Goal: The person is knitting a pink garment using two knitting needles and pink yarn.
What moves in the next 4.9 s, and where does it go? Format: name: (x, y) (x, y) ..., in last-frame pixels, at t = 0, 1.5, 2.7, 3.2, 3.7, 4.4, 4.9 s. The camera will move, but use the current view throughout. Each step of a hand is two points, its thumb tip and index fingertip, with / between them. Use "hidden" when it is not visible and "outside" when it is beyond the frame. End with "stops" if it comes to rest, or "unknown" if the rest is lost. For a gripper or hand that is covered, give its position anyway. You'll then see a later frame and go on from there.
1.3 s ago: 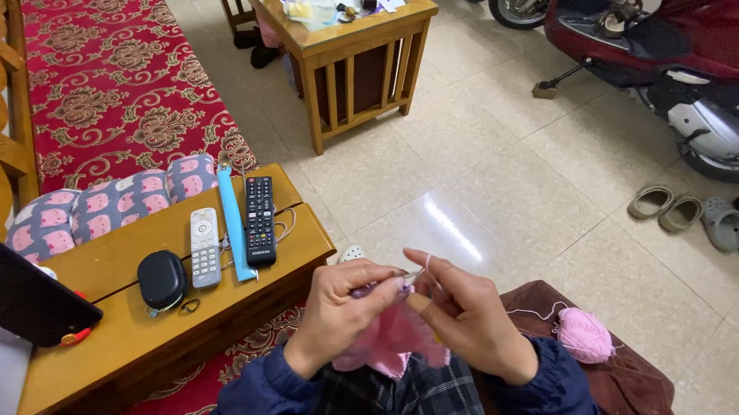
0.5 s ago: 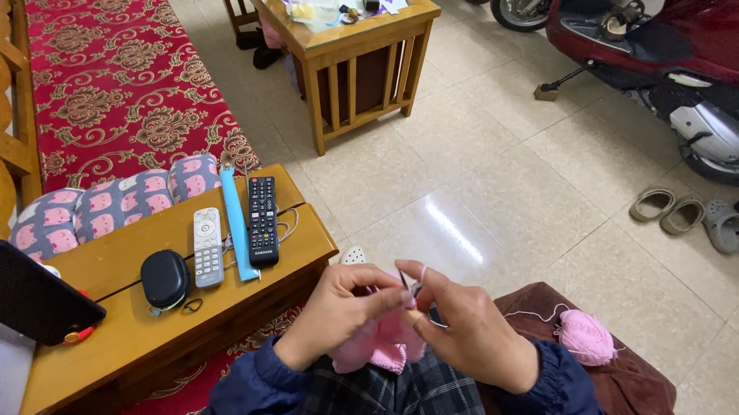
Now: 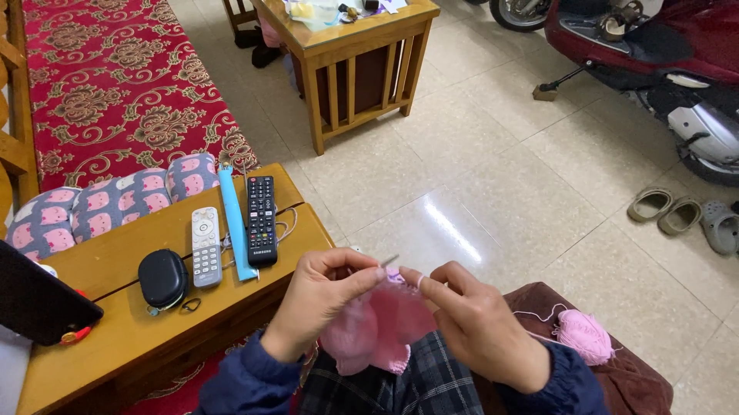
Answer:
pink knitted garment: (379, 324) (378, 328) (383, 347) (379, 326) (381, 321) (384, 329) (384, 321)
metal knitting needle: (383, 264) (381, 278) hidden (381, 273) (377, 265) (388, 281) (382, 262)
metal knitting needle: (403, 281) (408, 287) hidden (399, 280) (403, 256) (402, 282) (406, 258)
left hand: (384, 276)/(382, 272) (388, 286)/(395, 281) (417, 309)/(421, 305) (380, 276)/(389, 273) (380, 267)/(392, 260) (392, 282)/(403, 281) (381, 263)/(394, 258)
right hand: (434, 298)/(404, 269) (436, 299)/(408, 273) (427, 327)/(395, 274) (445, 302)/(401, 272) (433, 288)/(413, 256) (420, 313)/(412, 262) (437, 290)/(416, 256)

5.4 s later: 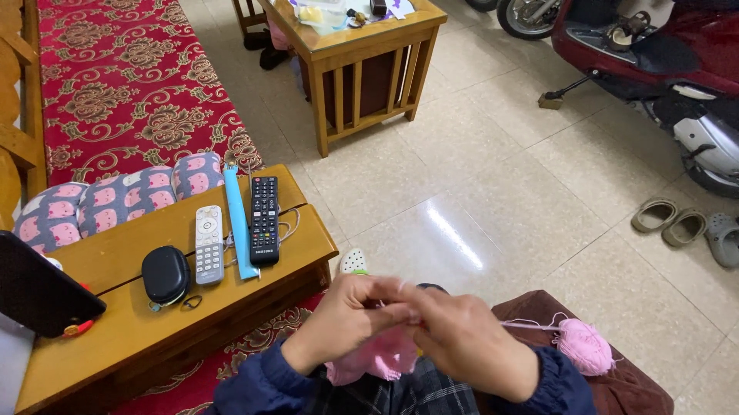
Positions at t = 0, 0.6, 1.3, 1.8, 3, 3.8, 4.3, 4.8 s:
pink knitted garment: (379, 353) (388, 328) (385, 329) (381, 331) (391, 327) (401, 334) (392, 330) (392, 327)
metal knitting needle: (405, 261) (403, 261) (400, 281) (412, 289) (404, 276) (410, 275) (405, 264) (402, 269)
left hand: (416, 313)/(426, 307) (391, 287)/(401, 271) (383, 273)/(392, 271) (384, 278)/(395, 283) (389, 272)/(396, 263) (402, 282)/(400, 256) (402, 286)/(411, 276) (388, 270)/(394, 259)
right hand: (422, 331)/(390, 285) (446, 296)/(411, 260) (445, 303)/(406, 277) (427, 305)/(412, 270) (442, 301)/(412, 271) (424, 312)/(424, 251) (433, 295)/(412, 260) (439, 302)/(407, 267)

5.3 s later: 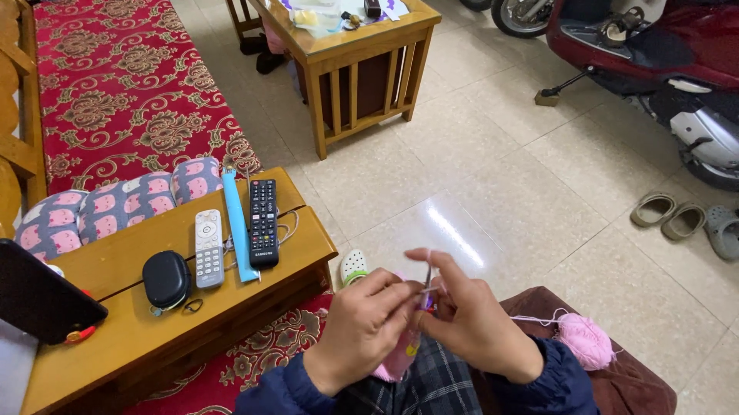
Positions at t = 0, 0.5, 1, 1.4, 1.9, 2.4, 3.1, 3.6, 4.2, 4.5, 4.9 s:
pink knitted garment: (403, 346) (391, 319) (396, 338) (384, 328) (379, 329) (380, 325) (379, 332) (377, 337) (380, 328) (417, 344) (426, 319)
metal knitting needle: (420, 292) (387, 260) (400, 284) (380, 269) (381, 270) (379, 263) (383, 267) (388, 285) (383, 265) (405, 273) (373, 280)
metal knitting needle: (427, 281) (402, 268) (412, 270) (402, 272) (401, 281) (399, 275) (402, 292) (400, 287) (405, 285) (409, 261) (461, 240)
left hand: (417, 300)/(424, 291) (383, 266)/(390, 261) (408, 292)/(413, 283) (381, 272)/(389, 268) (383, 268)/(398, 264) (376, 267)/(384, 264) (382, 271)/(391, 269) (396, 291)/(400, 292) (385, 277)/(383, 270) (407, 285)/(415, 272) (374, 289)/(381, 279)
right hand: (420, 318)/(405, 257) (448, 283)/(409, 253) (417, 308)/(420, 245) (427, 299)/(413, 257) (439, 305)/(399, 269) (434, 301)/(400, 269) (399, 309)/(396, 288) (410, 311)/(401, 270) (424, 300)/(401, 275) (419, 277)/(417, 277) (476, 252)/(474, 257)

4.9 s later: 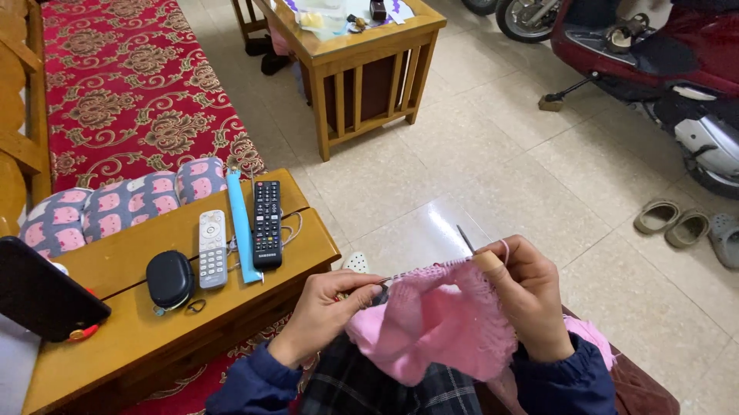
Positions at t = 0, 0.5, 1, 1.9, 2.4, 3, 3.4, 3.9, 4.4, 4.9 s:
pink knitted garment: (432, 323) (400, 341) (335, 317) (389, 340) (387, 335) (388, 335) (375, 346) (387, 326) (386, 333) (385, 333)
metal knitting needle: (379, 282) (381, 277) (334, 266) (389, 278) (390, 271) stops
metal knitting needle: (468, 243) (391, 260) (342, 250) (403, 279) (406, 280) (404, 282) (404, 271) (403, 257) (409, 279) (404, 279)
left hand: (379, 291)/(386, 281) (400, 281)/(390, 271) (333, 275)/(345, 258) (402, 284)/(405, 287) (394, 275)/(396, 272) (387, 273)/(393, 274) (411, 299)/(414, 299) (388, 272)/(400, 267) (392, 274)/(404, 270) (388, 271)/(397, 271)
right hand: (483, 256)/(481, 261) (406, 274)/(407, 280) (368, 267)/(354, 232) (427, 302)/(408, 266) (441, 294)/(409, 270) (440, 298)/(406, 276) (417, 321)/(399, 294) (447, 290)/(411, 254) (427, 295)/(403, 263) (435, 297)/(401, 271)

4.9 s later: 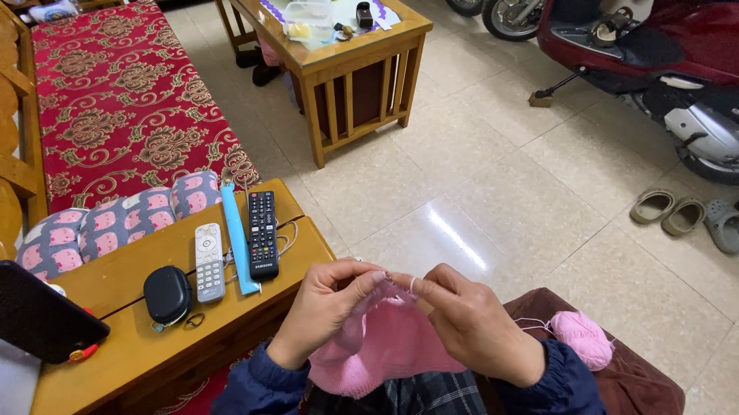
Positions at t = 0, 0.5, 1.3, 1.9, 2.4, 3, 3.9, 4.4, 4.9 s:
pink knitted garment: (381, 339) (376, 339) (376, 340) (385, 340) (382, 339) (377, 338) (370, 352) (379, 352) (379, 341)
metal knitting needle: (397, 284) (391, 284) (389, 285) (392, 267) (393, 278) (393, 283) hidden hidden (391, 282)
left hand: (381, 277)/(390, 276) (376, 279)/(382, 279) (382, 290)/(387, 279) (393, 289)/(399, 283) (378, 274)/(387, 271) (377, 277)/(377, 271) (395, 303)/(400, 301) (407, 307)/(413, 299) (375, 280)/(385, 273)
right hand: (429, 300)/(393, 276) (420, 292)/(398, 274) (429, 294)/(396, 282) (417, 295)/(400, 261) (435, 292)/(397, 275) (419, 297)/(396, 273) (412, 324)/(384, 286) (411, 315)/(384, 286) (427, 300)/(397, 278)

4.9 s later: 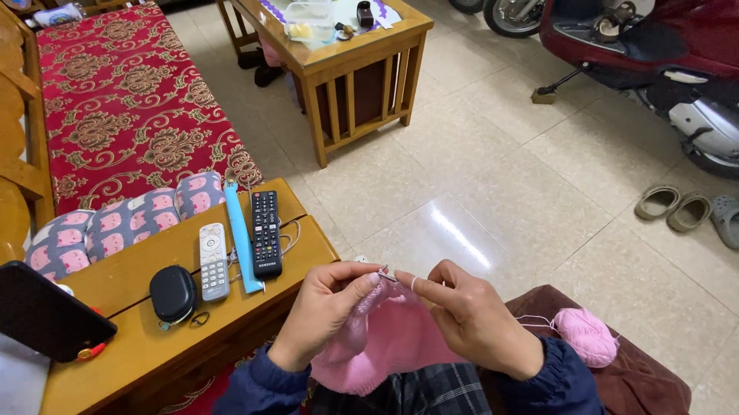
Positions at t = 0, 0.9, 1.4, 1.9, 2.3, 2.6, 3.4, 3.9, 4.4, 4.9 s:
metal knitting needle: (379, 272) (384, 274) (377, 262) (381, 265) (390, 284) (395, 281) (381, 266) (381, 266) (388, 275) (382, 267)
metal knitting needle: (393, 280) (401, 276) (390, 271) (400, 274) (401, 276) (408, 283) (398, 269) (395, 274) stops
left hand: (377, 278)/(386, 271) (386, 277)/(395, 273) (375, 273)/(381, 265) (378, 274)/(386, 263) (398, 291)/(403, 281) (400, 289)/(406, 286) (376, 276)/(379, 270) (375, 272)/(381, 266) (382, 268)/(398, 289) (377, 272)/(386, 268)
right hand: (428, 297)/(398, 276) (431, 296)/(401, 263) (436, 297)/(397, 267) (429, 295)/(406, 261) (408, 306)/(396, 260) (411, 309)/(398, 256) (446, 292)/(404, 268) (447, 297)/(402, 272) (418, 294)/(405, 254) (437, 294)/(398, 273)

